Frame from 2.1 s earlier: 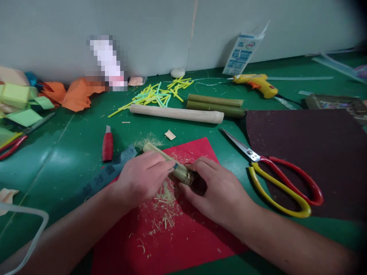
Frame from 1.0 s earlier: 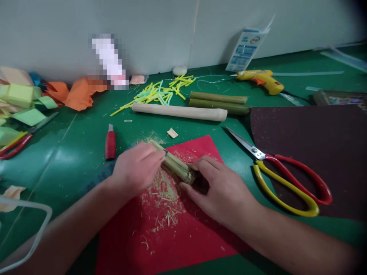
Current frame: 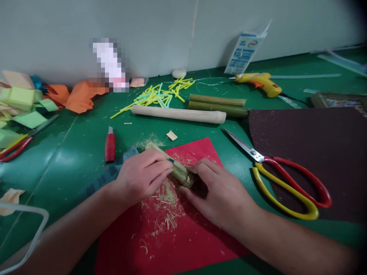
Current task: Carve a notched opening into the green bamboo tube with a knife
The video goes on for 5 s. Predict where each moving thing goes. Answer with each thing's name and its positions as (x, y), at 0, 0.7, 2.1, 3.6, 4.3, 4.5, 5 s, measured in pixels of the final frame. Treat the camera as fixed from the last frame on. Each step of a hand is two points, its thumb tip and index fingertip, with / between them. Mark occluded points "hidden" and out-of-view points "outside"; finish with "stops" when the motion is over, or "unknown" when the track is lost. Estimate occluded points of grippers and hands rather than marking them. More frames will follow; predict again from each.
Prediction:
small dark sandpaper piece: (171, 160) (160, 154) (162, 153) (150, 144) (173, 163) (153, 148) (154, 146)
left hand: (168, 171)/(172, 167) (157, 161)/(160, 157) (157, 161)/(160, 158) (152, 154)/(151, 156) (164, 169)/(162, 171) (154, 158)/(156, 156) unknown

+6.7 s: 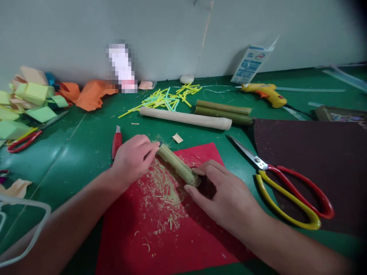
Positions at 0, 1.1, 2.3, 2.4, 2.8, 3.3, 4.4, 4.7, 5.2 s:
small dark sandpaper piece: (160, 144) (176, 157) (167, 147) (169, 149) (177, 157) (182, 164) (183, 162) (178, 157) (168, 150)
left hand: (166, 157)/(165, 157) (173, 164)/(174, 163) (169, 159)/(169, 157) (169, 160)/(170, 158) (172, 161)/(170, 162) (173, 165)/(175, 160) (174, 164)/(176, 162) (172, 162)/(173, 160) (171, 162)/(174, 158)

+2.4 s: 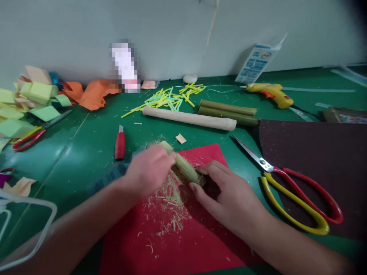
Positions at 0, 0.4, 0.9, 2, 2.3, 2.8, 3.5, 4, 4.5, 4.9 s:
small dark sandpaper piece: (172, 149) (180, 157) (185, 164) (186, 163) (181, 157) (171, 150) (167, 147) (165, 143) hidden hidden
left hand: (172, 160)/(173, 158) (175, 162)/(173, 162) (176, 165)/(177, 160) (177, 165)/(179, 162) (175, 163)/(176, 160) (174, 162)/(177, 158) (164, 152)/(169, 147) (160, 153)/(169, 145) (160, 150)/(168, 144) (174, 164)/(183, 158)

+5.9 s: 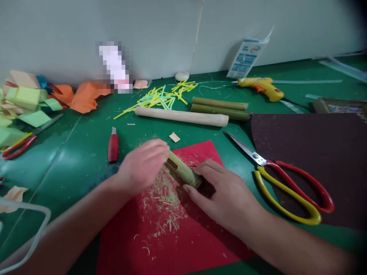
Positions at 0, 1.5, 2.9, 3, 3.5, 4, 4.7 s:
long sandpaper strip with blue backing: (106, 176) (122, 161) (119, 146) (119, 146) (119, 146) (109, 146) (106, 164)
large scissors with red and yellow handles: (275, 175) (275, 175) (271, 173) (272, 173) (276, 171) (252, 180) (183, 205)
left hand: (167, 165)/(175, 160) (140, 166)/(143, 162) (126, 145)/(129, 137) (126, 145)/(130, 137) (125, 145)/(130, 138) (111, 135)/(111, 125) (116, 145)/(116, 128)
right hand: (191, 185)/(191, 179) (206, 179)/(211, 164) (278, 181)/(273, 162) (278, 182)/(274, 163) (286, 184)/(277, 155) unknown

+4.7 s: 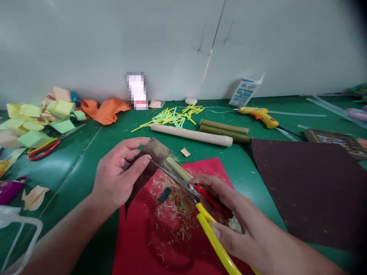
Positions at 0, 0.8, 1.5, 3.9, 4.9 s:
small dark sandpaper piece: hidden hidden (170, 159) (182, 189) hidden
long sandpaper strip with blue backing: (143, 170) (151, 182) (152, 183) (118, 179) (118, 179)
large scissors with red and yellow handles: (203, 207) (202, 207) (200, 209) hidden (278, 181)
left hand: (149, 155)/(148, 141) (159, 166)/(160, 151) (159, 165)/(157, 144) (182, 192)/(182, 186) unknown

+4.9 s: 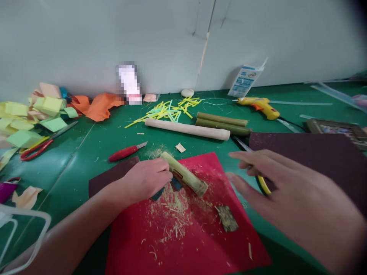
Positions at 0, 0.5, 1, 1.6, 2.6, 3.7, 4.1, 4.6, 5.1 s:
small dark sandpaper piece: hidden (164, 158) (172, 163) (167, 157) (166, 162) (165, 155) (163, 154) (166, 157) (166, 159)
right hand: (224, 173)/(222, 157) (194, 187)/(193, 176) (194, 189)/(193, 182) (194, 186)/(198, 184) (191, 186)/(197, 182) (189, 186)/(193, 182) (190, 185)/(193, 184) (190, 186)/(192, 183) (188, 187)/(192, 184)

